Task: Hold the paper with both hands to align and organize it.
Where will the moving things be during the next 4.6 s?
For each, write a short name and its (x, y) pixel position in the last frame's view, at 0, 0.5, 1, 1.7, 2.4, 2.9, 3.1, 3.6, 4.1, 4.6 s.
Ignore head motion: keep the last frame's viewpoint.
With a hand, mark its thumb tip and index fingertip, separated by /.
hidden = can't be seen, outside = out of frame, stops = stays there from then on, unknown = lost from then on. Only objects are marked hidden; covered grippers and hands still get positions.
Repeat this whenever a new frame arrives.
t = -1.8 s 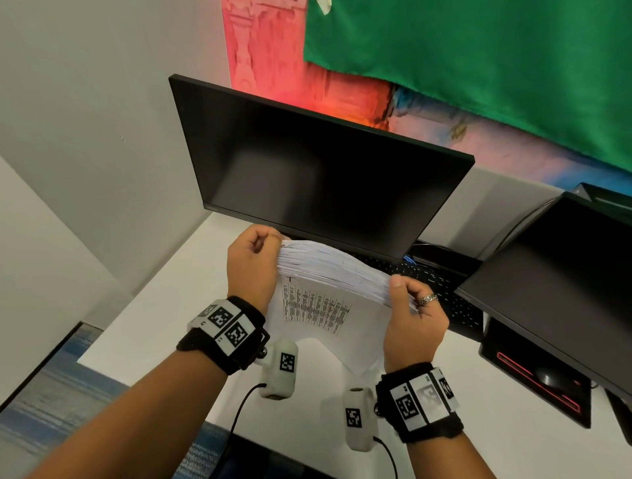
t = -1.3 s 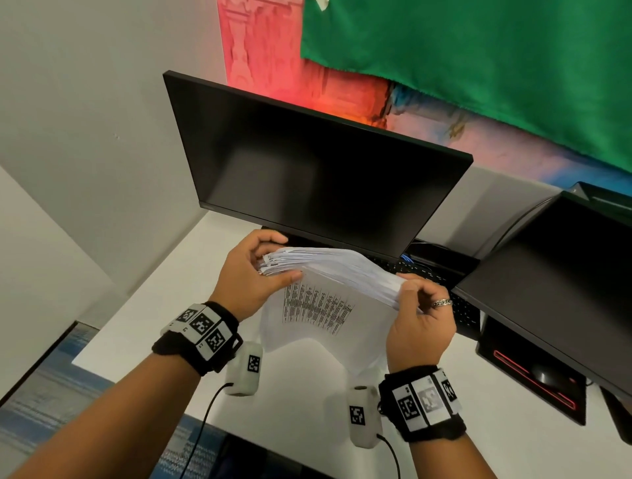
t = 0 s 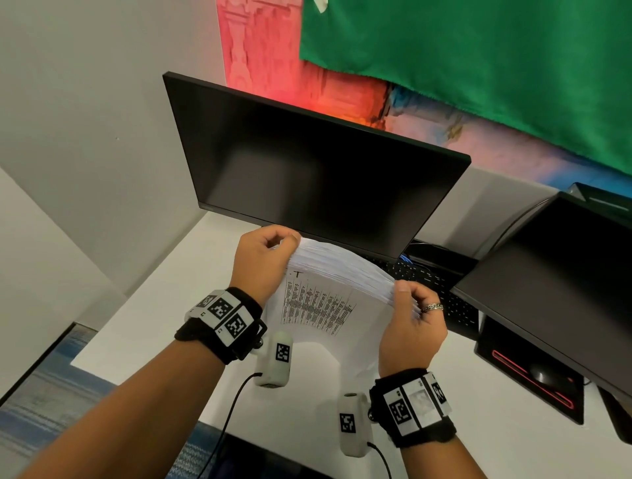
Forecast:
stack of printed white paper: (333, 299) (334, 303) (334, 303) (331, 303) (336, 304) (337, 301) (340, 302) stops
left hand: (293, 236)/(302, 241) (317, 285)/(300, 238) (312, 274)/(298, 254) (310, 274)/(293, 241) (317, 280)/(306, 250) (311, 273)/(305, 248) (310, 271)/(306, 252) (314, 280)/(306, 258) (309, 265)/(299, 252) (307, 254)/(300, 249)
right hand: (404, 284)/(403, 283) (405, 284)/(403, 280) (412, 289)/(409, 286) (400, 278)/(399, 272) (419, 277)/(414, 275) (410, 278)/(425, 268) (377, 302)/(408, 279) (389, 299)/(419, 283) (410, 291)/(412, 290) (417, 291)/(414, 291)

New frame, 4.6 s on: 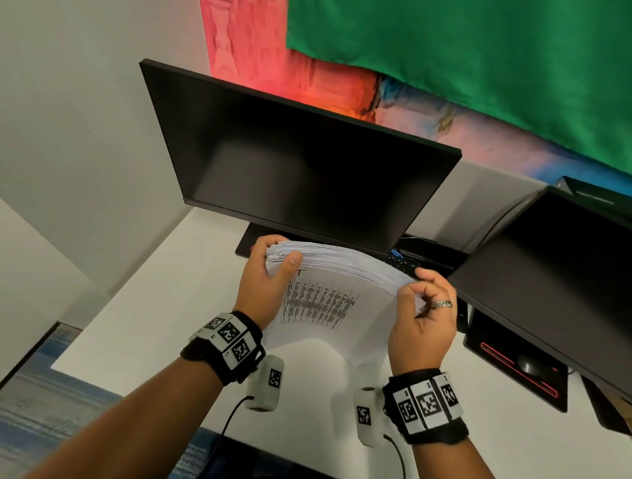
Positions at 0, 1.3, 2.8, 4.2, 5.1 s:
stack of printed white paper: (334, 300) (335, 304) (336, 220) (342, 310) (338, 305)
left hand: (296, 252)/(289, 246) (308, 285)/(289, 243) (278, 237)/(273, 219) (283, 246)/(287, 235) (312, 288)/(299, 257)
right hand: (408, 288)/(405, 288) (369, 298)/(399, 274) (378, 275)/(390, 254) (374, 322)/(398, 300) (382, 307)/(408, 274)

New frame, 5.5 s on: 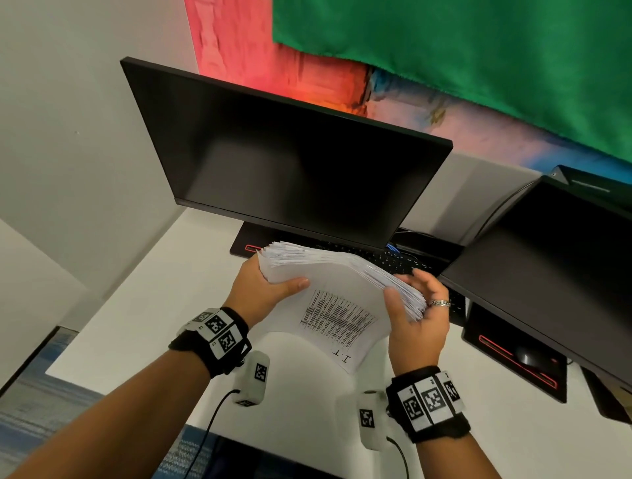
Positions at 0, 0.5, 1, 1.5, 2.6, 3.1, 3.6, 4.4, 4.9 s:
stack of printed white paper: (333, 301) (331, 298) (335, 298) (336, 293) (332, 298) (327, 298) (324, 296) (320, 280) (330, 287)
left hand: (306, 280)/(294, 255) (308, 274)/(295, 249) (308, 274)/(300, 253) (302, 259)/(301, 247) (294, 293)/(276, 271) (276, 251)/(275, 238) (271, 237)/(279, 228) (304, 260)/(290, 249) (283, 267)/(277, 263)
right hand: (388, 289)/(415, 271) (399, 285)/(395, 280) (410, 278)/(428, 273) (381, 286)/(398, 274) (364, 312)/(373, 305) (386, 291)/(392, 276) (384, 290)/(392, 277) (344, 274)/(351, 269) (379, 287)/(390, 273)

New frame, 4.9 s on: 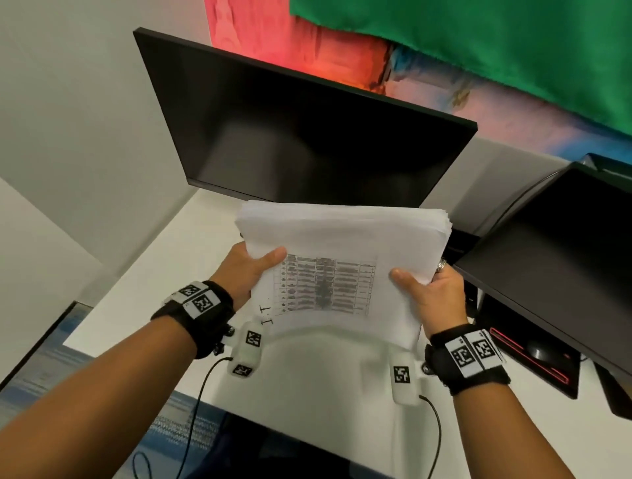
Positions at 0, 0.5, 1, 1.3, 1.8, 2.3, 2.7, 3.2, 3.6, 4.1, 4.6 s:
stack of printed white paper: (341, 272) (349, 292) (348, 297) (347, 297) (346, 297) (346, 299) (346, 298) (347, 297) (347, 297) stops
left hand: (294, 249)/(288, 246) (300, 275)/(298, 262) (294, 250)/(292, 240) (292, 249)/(292, 235) (293, 243)/(293, 236) (294, 244)/(292, 238) (294, 240)/(293, 237) (291, 240)/(297, 238) (297, 240)/(301, 240) (298, 236)/(301, 242) (329, 267)/(325, 239)
right hand: (391, 274)/(403, 260) (395, 299)/(413, 292) (404, 298)/(402, 287) (404, 298)/(403, 294) (403, 299)/(406, 285) (398, 300)/(395, 296) (402, 298)/(400, 289) (408, 292)/(407, 291) (410, 293)/(406, 290) (410, 289)/(405, 288) (375, 300)/(396, 268)

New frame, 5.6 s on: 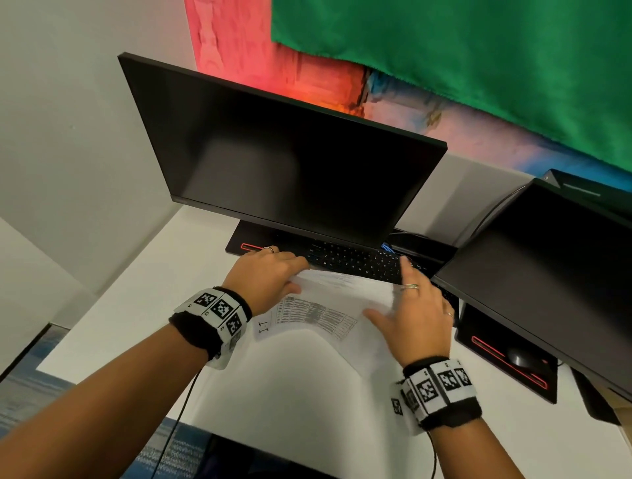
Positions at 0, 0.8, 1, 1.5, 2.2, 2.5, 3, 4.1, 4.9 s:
stack of printed white paper: (334, 314) (327, 318) (328, 314) (330, 314) (332, 320) (335, 316) (320, 297) (339, 298) (338, 295)
left hand: (302, 284)/(308, 264) (270, 264)/(273, 263) (266, 264)/(274, 256) (257, 251)/(269, 247) (290, 307)/(277, 278) (294, 303)/(292, 289) (324, 255)/(322, 247) (290, 255)/(297, 249) (280, 234)/(301, 224)
right hand: (362, 308)/(402, 256) (382, 313)/(402, 298) (408, 307)/(400, 300) (395, 312)/(407, 297) (381, 334)/(404, 310) (376, 322)/(393, 307) (341, 286)/(348, 273) (399, 290)/(403, 276) (418, 277)/(408, 267)

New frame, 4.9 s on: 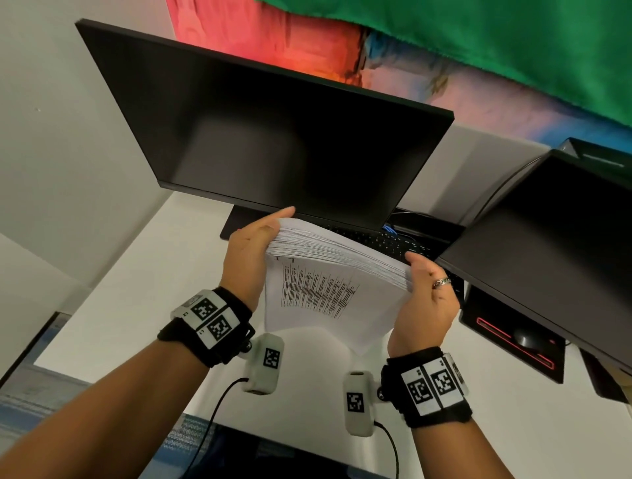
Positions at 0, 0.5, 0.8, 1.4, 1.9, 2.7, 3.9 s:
stack of printed white paper: (334, 284) (339, 286) (339, 283) (346, 283) (342, 291) (359, 271) (313, 336)
left hand: (270, 221)/(292, 209) (311, 279)/(301, 242) (315, 272)/(311, 248) (305, 257)/(296, 244) (266, 248)/(271, 214) (312, 251)/(312, 231) (281, 298)/(266, 292)
right hand: (420, 263)/(409, 253) (459, 277)/(438, 253) (414, 284)/(424, 262) (373, 297)/(393, 279) (359, 312)/(381, 287) (389, 276)/(402, 261) (343, 328)/(356, 320)

